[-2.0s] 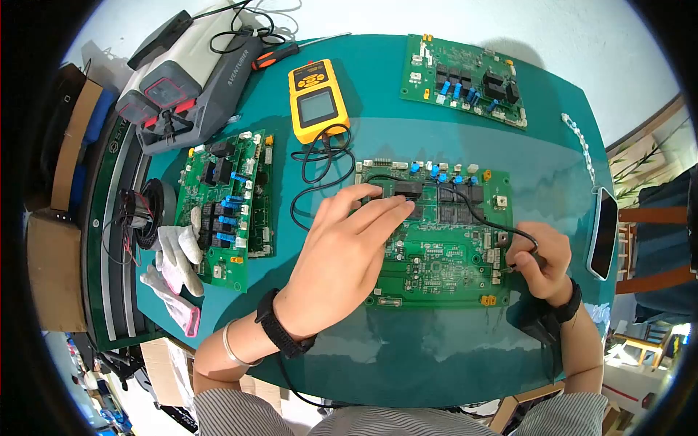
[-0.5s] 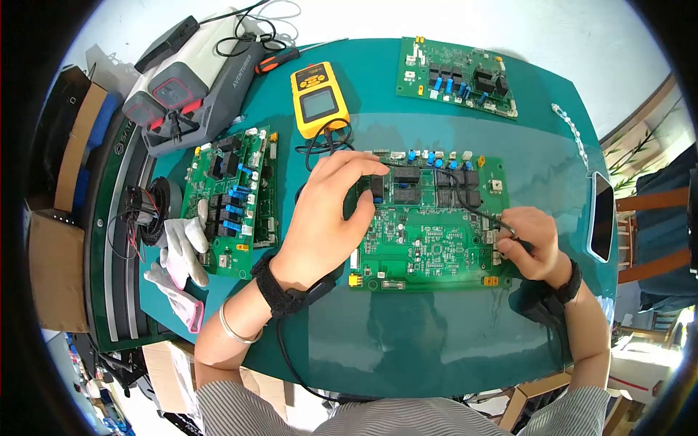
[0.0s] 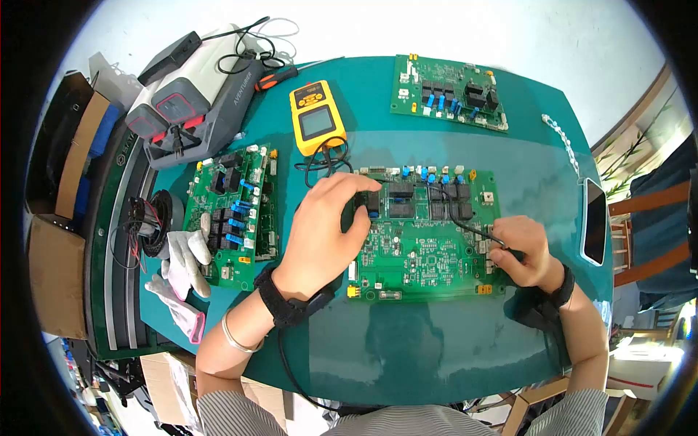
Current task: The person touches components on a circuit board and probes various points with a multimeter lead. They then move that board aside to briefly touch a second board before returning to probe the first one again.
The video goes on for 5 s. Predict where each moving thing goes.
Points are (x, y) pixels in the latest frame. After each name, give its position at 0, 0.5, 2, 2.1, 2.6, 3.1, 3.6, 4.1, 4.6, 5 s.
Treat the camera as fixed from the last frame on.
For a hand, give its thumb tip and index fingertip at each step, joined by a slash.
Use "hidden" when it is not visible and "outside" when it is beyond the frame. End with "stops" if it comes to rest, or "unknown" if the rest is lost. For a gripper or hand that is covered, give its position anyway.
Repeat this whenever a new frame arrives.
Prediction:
green circuit board: (425, 233) (427, 235) (423, 234) (423, 234) (423, 235) (428, 243) (418, 243) stops
black multimeter lead: (431, 184) (431, 185) (429, 185) (428, 185) (427, 185) (436, 182) (419, 176) stops
left hand: (355, 212)/(373, 186) (361, 215)/(374, 184) (360, 215)/(375, 184) (360, 214)/(375, 184) (367, 213)/(374, 184) (376, 225)/(365, 197) (377, 229)/(373, 197) stops
right hand: (484, 254)/(504, 257) (477, 271)/(499, 273) (475, 274)/(503, 271) (472, 279)/(499, 275) (484, 245)/(496, 253) (511, 195)/(528, 200) (426, 233)/(432, 222) (411, 244)/(418, 234) (405, 243)/(414, 235) (409, 238)/(418, 233)

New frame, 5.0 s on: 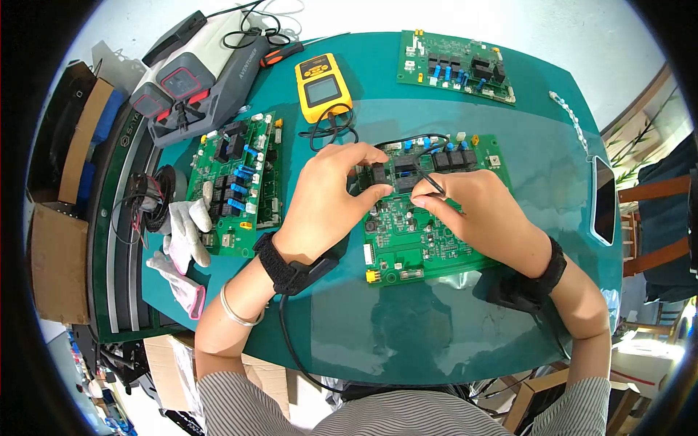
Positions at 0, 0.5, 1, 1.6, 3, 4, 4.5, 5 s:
green circuit board: (425, 214) (426, 210) (427, 209) (428, 208) (432, 195) (435, 207) (440, 209) (429, 205)
black multimeter lead: (423, 136) (425, 134) (424, 134) (424, 134) (421, 150) (421, 154) (434, 138) (435, 147)
right hand: (416, 200)/(426, 197) (419, 195)/(425, 189) (422, 191)/(429, 184) (422, 194)/(429, 186) (406, 258)/(410, 247) (423, 256)/(438, 249) (522, 177)/(539, 167) (471, 273)/(490, 209)

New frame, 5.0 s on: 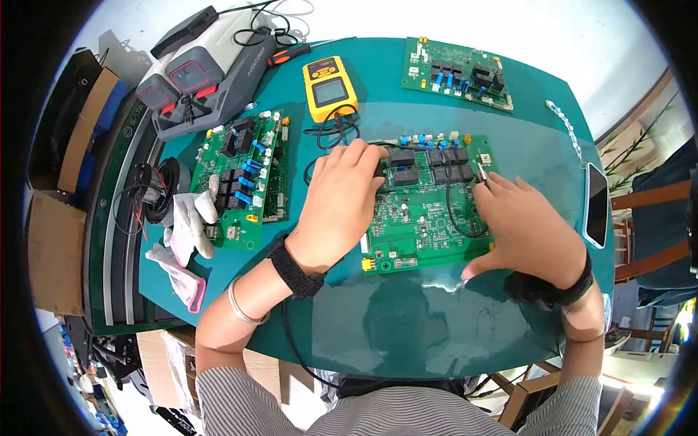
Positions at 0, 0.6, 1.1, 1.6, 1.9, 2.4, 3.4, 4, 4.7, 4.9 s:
green circuit board: (430, 204) (443, 183) (438, 179) (434, 174) (433, 175) (434, 176) (445, 188) (545, 160) (537, 149) (522, 163)
black multimeter lead: (436, 149) (439, 133) (444, 134) (437, 168) (428, 171) (427, 135) (372, 184) (393, 183) (392, 175) (395, 179)
left hand: (373, 181)/(383, 157) (402, 210)/(385, 196) (408, 216)/(385, 202) (401, 208)/(381, 198) (401, 208)/(381, 198) (397, 209)/(389, 187) (371, 169)/(368, 76) (372, 173)/(382, 83) (376, 176)/(382, 87) (378, 179)/(386, 90)
right hand: (468, 269)/(487, 209) (520, 149)/(507, 110) (528, 148)/(521, 159) (468, 232)/(464, 239) (450, 247)/(463, 246) (522, 153)/(510, 162) (462, 191)/(467, 165) (559, 149)/(560, 132) (548, 126)/(539, 107) (518, 80)/(509, 61)

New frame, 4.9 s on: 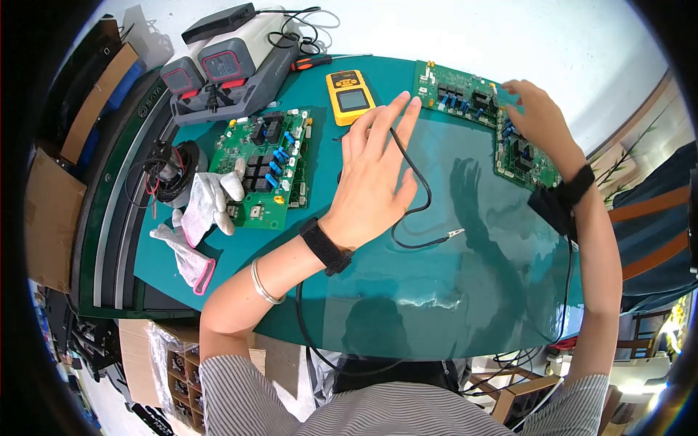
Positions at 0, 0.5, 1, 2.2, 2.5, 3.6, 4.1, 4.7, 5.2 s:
green circuit board: (458, 94) (452, 91) (449, 91) (414, 73) (398, 104) (420, 216) (439, 250) stops
black multimeter lead: (417, 172) (417, 169) (419, 166) (419, 165) (413, 160) (375, 175) (440, 185) (468, 143) (445, 92)
left hand: (399, 173)/(419, 102) (401, 174)/(415, 103) (399, 173)/(415, 107) (401, 176)/(415, 110) (397, 170)/(396, 98) (348, 129)/(375, 126) (392, 163)/(424, 145) (401, 158)/(448, 134) (436, 216)/(499, 195)
right hand: (512, 105)/(506, 89) (446, 98)/(455, 76) (431, 96)/(446, 90) (420, 83)/(413, 67) (414, 134)/(402, 104) (456, 262)/(430, 238) (479, 280)/(465, 263) (469, 245)/(473, 238) (479, 222)/(479, 223)

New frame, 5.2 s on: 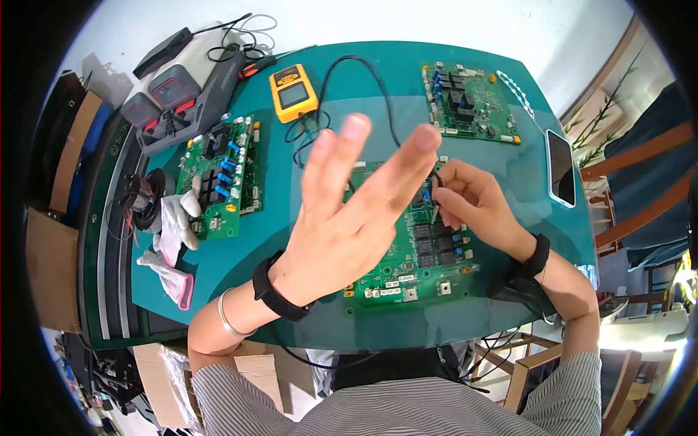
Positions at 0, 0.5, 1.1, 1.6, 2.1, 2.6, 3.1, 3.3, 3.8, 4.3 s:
black multimeter lead: (365, 63) (427, 148) (386, 141) (389, 158) (386, 159) (390, 160) (378, 162) (372, 161) (370, 162) (366, 162)
left hand: (368, 196)/(430, 159) (376, 227)/(418, 186) (363, 204)/(380, 168) (394, 400)/(358, 409) (392, 397)/(359, 412) (391, 271)/(396, 271) (355, 231)/(350, 219) (350, 233)/(349, 216) (353, 229)/(351, 216) (353, 228)/(349, 214)
right hand: (433, 194)/(434, 195) (468, 190)/(467, 191) (467, 210)/(461, 199) (461, 214)/(458, 205) (467, 208)/(462, 203) (463, 204)/(460, 198) (408, 227)/(406, 216) (372, 265)/(367, 256) (363, 280)/(352, 274) (364, 282)/(351, 276)

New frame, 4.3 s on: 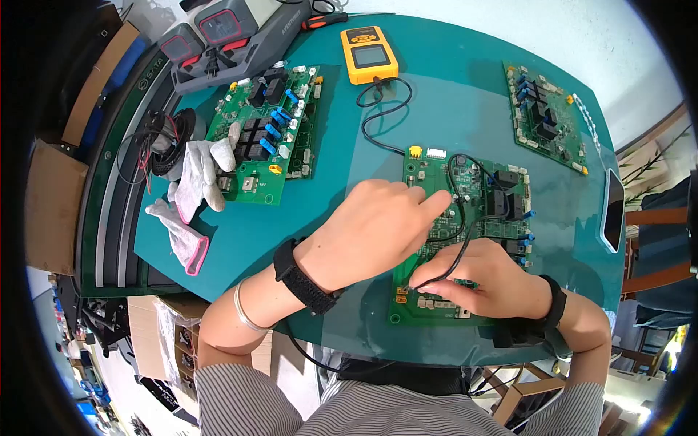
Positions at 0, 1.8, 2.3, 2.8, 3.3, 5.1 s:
right hand: (426, 292)/(415, 283) (432, 303)/(413, 297) (430, 299)/(415, 291) (430, 301)/(416, 289) (430, 305)/(415, 298) (433, 309)/(425, 299)

